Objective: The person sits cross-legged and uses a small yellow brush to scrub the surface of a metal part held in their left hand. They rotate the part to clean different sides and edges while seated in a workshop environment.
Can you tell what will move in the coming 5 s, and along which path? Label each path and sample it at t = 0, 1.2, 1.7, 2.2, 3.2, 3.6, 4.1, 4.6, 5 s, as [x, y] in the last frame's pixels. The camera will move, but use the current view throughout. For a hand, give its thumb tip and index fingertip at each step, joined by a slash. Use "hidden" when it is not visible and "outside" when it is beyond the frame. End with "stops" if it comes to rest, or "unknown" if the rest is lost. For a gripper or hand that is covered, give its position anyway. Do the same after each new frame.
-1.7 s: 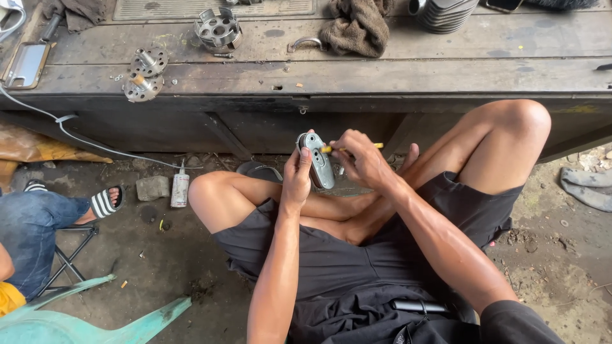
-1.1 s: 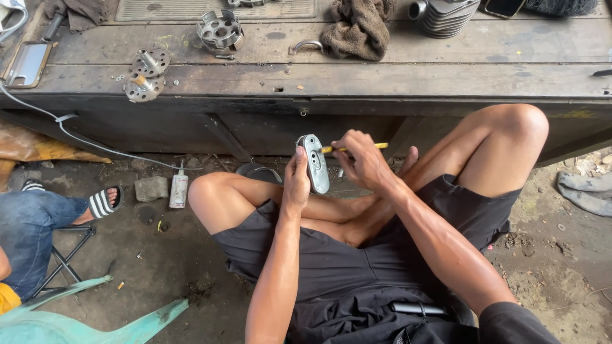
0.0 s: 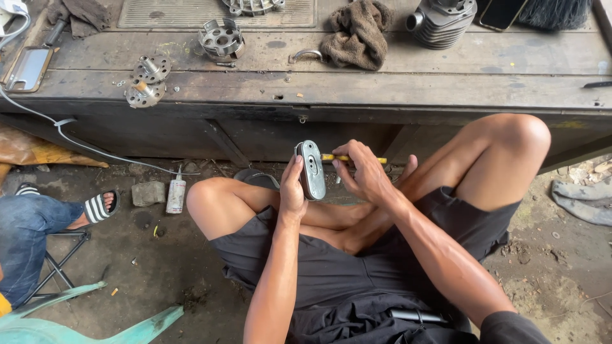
oval metal part: [311, 170] [319, 182] [326, 168] [349, 173] [340, 175] [334, 177] [333, 170] [338, 169] [340, 171]
small yellow brush: [352, 159] [357, 173] [376, 171] [391, 152] [366, 165] [361, 170] [366, 165] [367, 173] [373, 165]
left hand: [303, 157]/[307, 146] [306, 172]/[322, 164] [311, 157]/[327, 143] [334, 161]/[348, 149] [330, 167]/[338, 156] [323, 174]/[330, 160] [321, 168]/[334, 162] [326, 166]/[337, 161] [330, 167]/[339, 162]
right hand: [334, 163]/[335, 153] [340, 173]/[340, 164] [369, 173]/[369, 161] [388, 153]/[391, 143] [361, 166]/[360, 155] [358, 173]/[357, 165] [365, 169]/[364, 161] [362, 175]/[359, 169] [367, 167]/[366, 163]

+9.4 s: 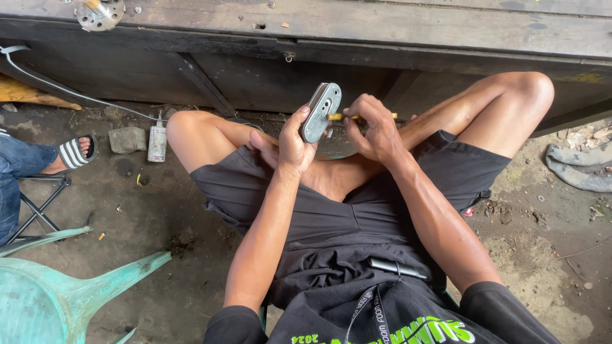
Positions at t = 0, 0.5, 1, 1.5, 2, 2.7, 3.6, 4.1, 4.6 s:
small yellow brush: [361, 117] [363, 106] [360, 113] [357, 111] [367, 97] [350, 115] [345, 115] [335, 126] [339, 115]
right hand: [346, 119]/[346, 117] [355, 104]/[355, 101] [350, 114]/[349, 111] [350, 112]/[345, 110] [363, 97]/[363, 91] [342, 115]/[340, 108] [340, 115]/[340, 113] [328, 128]/[328, 126] [335, 118]/[335, 115]

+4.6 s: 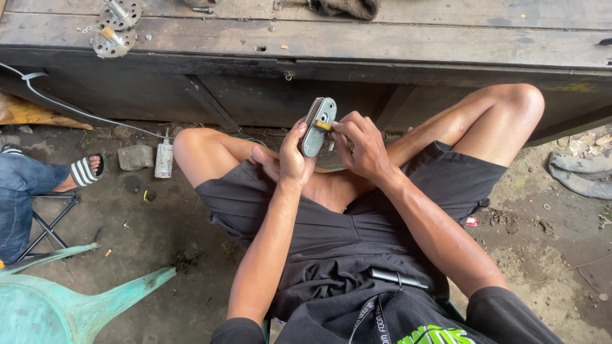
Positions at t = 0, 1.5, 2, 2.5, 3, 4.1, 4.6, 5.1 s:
small yellow brush: [338, 130] [326, 153] [337, 138] [333, 145] [334, 142] [344, 127] [337, 139] [346, 125]
right hand: [334, 133]/[334, 130] [324, 156]/[321, 155] [331, 137]/[333, 136] [328, 149]/[329, 147] [329, 144]/[328, 142] [339, 125]/[341, 123] [330, 140]/[332, 138] [342, 122]/[343, 122]

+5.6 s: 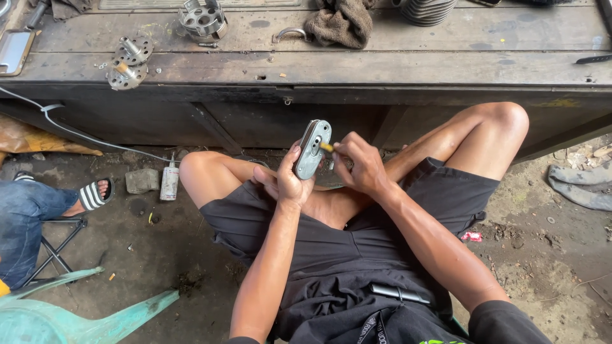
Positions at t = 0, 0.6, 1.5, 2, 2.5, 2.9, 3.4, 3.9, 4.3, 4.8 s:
small yellow brush: [340, 152] [346, 141] [345, 146] [347, 145] [350, 137] [356, 131] [350, 135] [345, 138] stops
left hand: [298, 149]/[308, 136] [299, 149]/[310, 137] [299, 150]/[309, 137] [300, 150]/[310, 137] [302, 151]/[311, 137] [310, 150]/[310, 138] [314, 144]/[310, 128] stops
right hand: [335, 152]/[336, 152] [341, 139]/[343, 138] [340, 146]/[340, 146] [342, 145]/[342, 145] [347, 136]/[347, 137] [352, 129]/[352, 124] [343, 135]/[344, 134] [340, 137]/[340, 135] [336, 139]/[336, 138] [338, 141]/[335, 139]

